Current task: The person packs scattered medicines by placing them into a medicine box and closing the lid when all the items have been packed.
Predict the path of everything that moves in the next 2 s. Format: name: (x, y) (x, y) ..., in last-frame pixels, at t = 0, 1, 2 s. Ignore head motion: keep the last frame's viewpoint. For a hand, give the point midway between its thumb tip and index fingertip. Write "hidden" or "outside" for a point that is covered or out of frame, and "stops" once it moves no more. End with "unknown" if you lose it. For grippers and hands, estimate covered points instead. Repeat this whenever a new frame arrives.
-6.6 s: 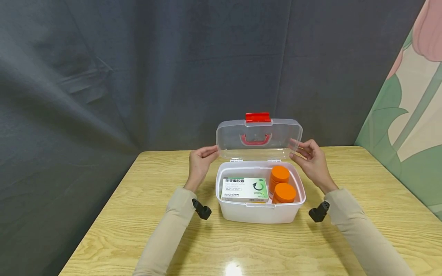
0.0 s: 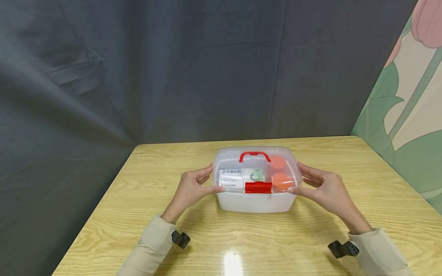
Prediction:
left hand: (224, 177) (234, 167) (237, 179)
right hand: (299, 176) (291, 168) (290, 182)

